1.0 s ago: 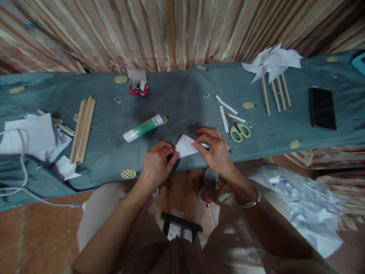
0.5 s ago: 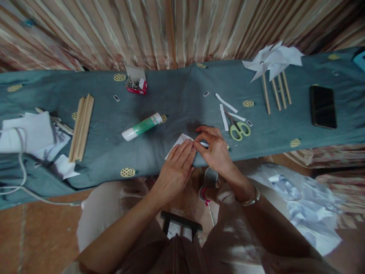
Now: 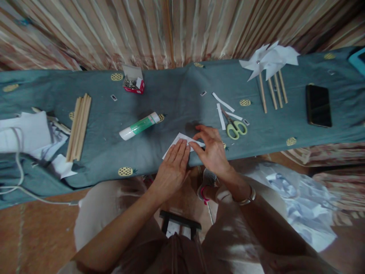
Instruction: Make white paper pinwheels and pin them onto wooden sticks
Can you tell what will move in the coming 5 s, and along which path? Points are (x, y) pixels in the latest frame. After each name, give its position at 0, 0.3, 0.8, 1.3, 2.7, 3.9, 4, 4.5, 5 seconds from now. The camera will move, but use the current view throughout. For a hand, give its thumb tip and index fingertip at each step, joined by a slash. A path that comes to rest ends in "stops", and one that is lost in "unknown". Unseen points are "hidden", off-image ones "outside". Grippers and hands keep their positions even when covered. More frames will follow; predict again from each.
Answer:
white paper square: (182, 142) (185, 145) (182, 145) (192, 133) (163, 96) (161, 107) stops
green-handled scissors: (233, 126) (233, 126) (233, 126) (233, 126) (208, 120) (187, 157) stops
left hand: (189, 167)/(191, 147) (176, 170)/(181, 150) (162, 177)/(168, 159) (177, 134)/(175, 128) (164, 100)/(158, 99) (159, 112)/(156, 111) stops
right hand: (191, 141)/(193, 141) (202, 143)/(202, 142) (197, 144)/(194, 139) (209, 135)/(203, 133) (215, 129)/(208, 122) (189, 177)/(176, 159) stops

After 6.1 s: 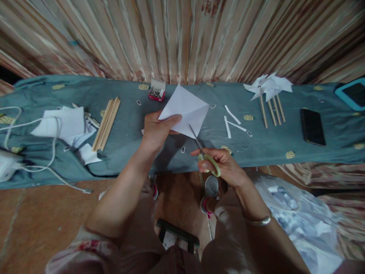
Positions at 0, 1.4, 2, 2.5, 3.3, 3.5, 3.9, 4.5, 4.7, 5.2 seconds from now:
white paper square: (184, 112) (190, 115) (190, 116) (183, 115) (218, 131) (217, 124) (216, 123) (201, 111) (203, 113) (203, 114)
green-handled scissors: (202, 151) (203, 150) (203, 151) (229, 142) (251, 126) (248, 125) (245, 128) (211, 159) (212, 157) (214, 156)
left hand: (182, 115)/(179, 114) (188, 121)/(184, 119) (188, 120)/(184, 119) (183, 119)/(179, 117) (221, 141)/(214, 133) (226, 143)/(215, 138) (218, 134)/(210, 134) (204, 120)/(197, 120) (206, 122)/(199, 121) (207, 122)/(200, 121)
right hand: (198, 164)/(192, 157) (198, 163)/(194, 158) (197, 165)/(194, 159) (217, 150)/(216, 144) (228, 130)/(235, 128) (230, 125)/(233, 126) (228, 131)/(228, 128) (203, 165)/(198, 161) (203, 164)/(199, 161) (208, 162)/(201, 161)

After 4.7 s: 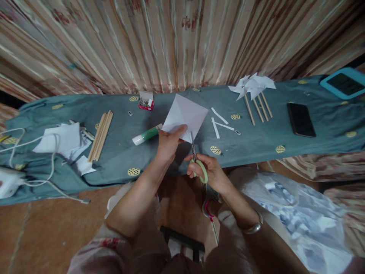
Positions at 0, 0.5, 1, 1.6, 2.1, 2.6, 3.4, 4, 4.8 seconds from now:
white paper square: (185, 118) (185, 119) (185, 119) (185, 119) (185, 119) (184, 119) (189, 123) (190, 125) (182, 117)
left hand: (188, 127)/(183, 126) (189, 127)/(184, 126) (189, 127)/(184, 126) (188, 127)/(185, 126) (188, 127)/(184, 126) (187, 128)/(183, 126) (191, 134)/(188, 132) (192, 135)/(188, 134) (184, 130)/(181, 128)

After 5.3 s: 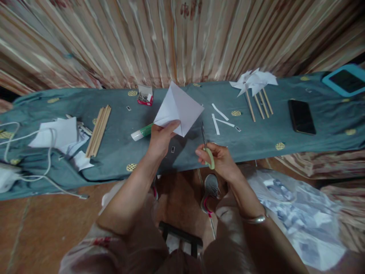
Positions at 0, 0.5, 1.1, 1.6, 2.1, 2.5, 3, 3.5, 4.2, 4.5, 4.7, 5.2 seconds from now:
white paper square: (179, 110) (199, 133) (203, 136) (212, 130) (205, 125) (186, 115) (173, 111) stops
green-handled scissors: (207, 148) (234, 126) (231, 126) (243, 123) (234, 123) (213, 127) (191, 150) stops
left hand: (182, 122)/(179, 120) (192, 137)/(191, 138) (195, 141)/(193, 144) (189, 137)/(189, 141) (199, 133)/(195, 142) (179, 117)/(181, 124) (165, 114)/(168, 120) stops
right hand: (196, 151)/(199, 154) (217, 129)/(219, 130) (213, 131)/(219, 129) (224, 128)/(230, 125) (217, 126)/(222, 122) (206, 128)/(202, 135) (180, 158)/(182, 155) stops

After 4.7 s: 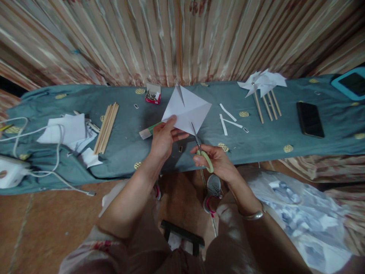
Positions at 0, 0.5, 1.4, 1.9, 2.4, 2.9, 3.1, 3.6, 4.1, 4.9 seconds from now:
white paper square: (186, 110) (186, 110) (189, 113) (191, 113) (193, 114) stops
green-handled scissors: (201, 148) (200, 148) (201, 146) (203, 147) (203, 146) (203, 147) (203, 146) (203, 147) (203, 146) (235, 136)
left hand: (179, 112)/(178, 122) (179, 112)/(179, 122) (184, 115)/(182, 124) (185, 116)/(183, 125) (186, 118)/(185, 126) (186, 118)/(185, 125) (185, 118)/(185, 125) (185, 118)/(185, 125) (185, 117)/(185, 125) (184, 119)/(183, 122)
right hand: (191, 159)/(193, 156) (190, 160)/(193, 155) (192, 157)/(195, 155) (192, 157)/(196, 154) (194, 156)/(197, 155) (192, 158)/(196, 156) (191, 158)/(197, 156) (191, 158)/(196, 156) (191, 158)/(196, 156) (222, 139)/(222, 143)

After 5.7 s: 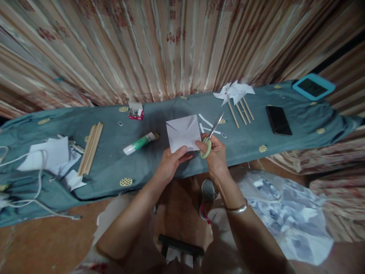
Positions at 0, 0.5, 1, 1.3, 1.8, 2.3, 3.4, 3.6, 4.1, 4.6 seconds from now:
white paper square: (184, 134) (179, 134) (161, 132) (163, 134) (165, 135) (166, 135) (167, 136) (168, 136) (170, 137) (171, 138)
green-handled scissors: (210, 136) (201, 143) (181, 169) (180, 170) (181, 169) stops
left hand: (187, 145)/(189, 144) (185, 143)/(179, 142) (164, 141)/(162, 148) (165, 143)/(165, 148) (167, 144)/(167, 149) (168, 144)/(168, 148) (169, 145)/(169, 148) (169, 146)/(169, 149) stops
right hand: (195, 142)/(201, 140) (185, 148)/(191, 145) (171, 176)/(173, 174) (171, 177)/(171, 176) (172, 177)/(173, 177) (172, 178)/(174, 176) (170, 178)/(176, 176) stops

